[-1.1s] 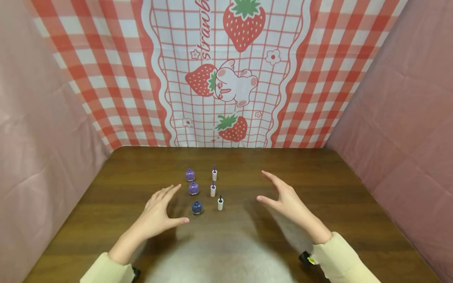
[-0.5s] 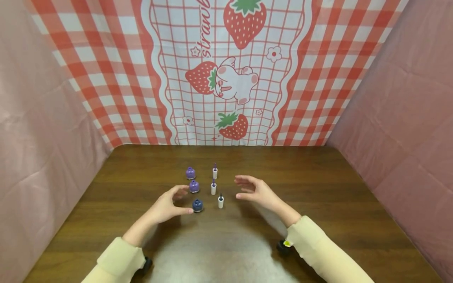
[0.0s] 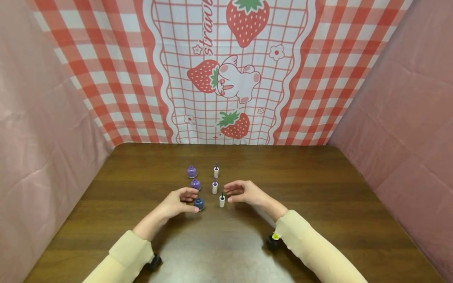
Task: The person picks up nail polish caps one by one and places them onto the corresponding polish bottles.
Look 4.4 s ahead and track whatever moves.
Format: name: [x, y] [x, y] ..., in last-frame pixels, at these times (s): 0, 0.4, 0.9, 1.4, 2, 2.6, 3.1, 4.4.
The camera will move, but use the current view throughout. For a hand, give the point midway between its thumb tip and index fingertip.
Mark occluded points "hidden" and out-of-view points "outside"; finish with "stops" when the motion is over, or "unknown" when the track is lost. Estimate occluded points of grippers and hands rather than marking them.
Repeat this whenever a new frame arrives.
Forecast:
dark blue nail polish bottle: [199, 204] [199, 204] [199, 203] [201, 203] [203, 191] [209, 179] [216, 181] [229, 184]
white cap with dark blue brush: [222, 201] [222, 201] [222, 201] [224, 198] [234, 189] [247, 168] [255, 159] [262, 165]
left hand: [203, 200] [204, 202] [204, 204] [207, 204] [209, 192] [214, 181] [222, 182] [234, 185]
right hand: [230, 193] [226, 200] [226, 201] [228, 199] [237, 189] [250, 170] [258, 161] [265, 165]

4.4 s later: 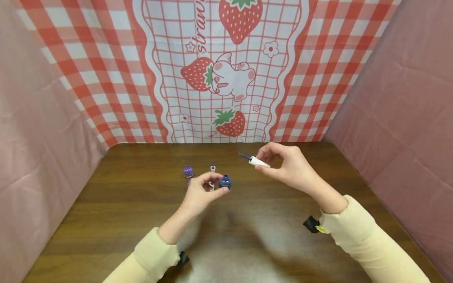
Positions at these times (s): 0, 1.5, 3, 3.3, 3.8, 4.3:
dark blue nail polish bottle: [225, 183] [229, 186] [234, 189] stops
white cap with dark blue brush: [258, 163] [253, 166] [248, 174] [246, 175] [243, 177] [242, 175]
left hand: [230, 183] [234, 186] [240, 189] stops
right hand: [261, 163] [252, 169] [249, 176] [246, 176] stops

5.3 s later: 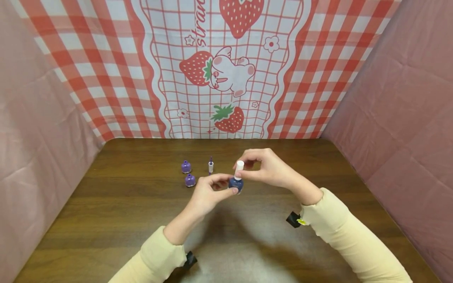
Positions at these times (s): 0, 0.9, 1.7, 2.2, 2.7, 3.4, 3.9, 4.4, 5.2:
right hand: [240, 172] [241, 167] [239, 160] [239, 163] [238, 164] [238, 166] [237, 158] [237, 163] [237, 164]

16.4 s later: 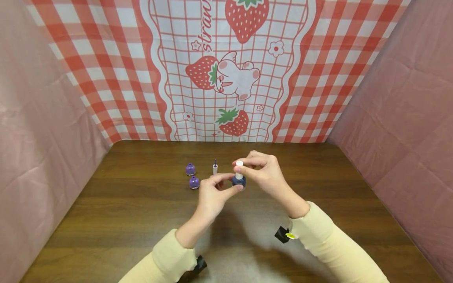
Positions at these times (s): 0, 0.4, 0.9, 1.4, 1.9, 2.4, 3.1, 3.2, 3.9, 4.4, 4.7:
dark blue nail polish bottle: [239, 182] [239, 181] [240, 178] [256, 161] [265, 157] [268, 160] [271, 166] stops
white cap with dark blue brush: [239, 170] [239, 169] [241, 165] [259, 148] [268, 146] [272, 151] [273, 157] stops
left hand: [244, 180] [243, 179] [242, 177] [210, 166] [195, 174] [197, 183] stops
right hand: [239, 166] [238, 166] [242, 160] [260, 144] [268, 141] [273, 147] [274, 153] [274, 153] [269, 152] [243, 168] [230, 177]

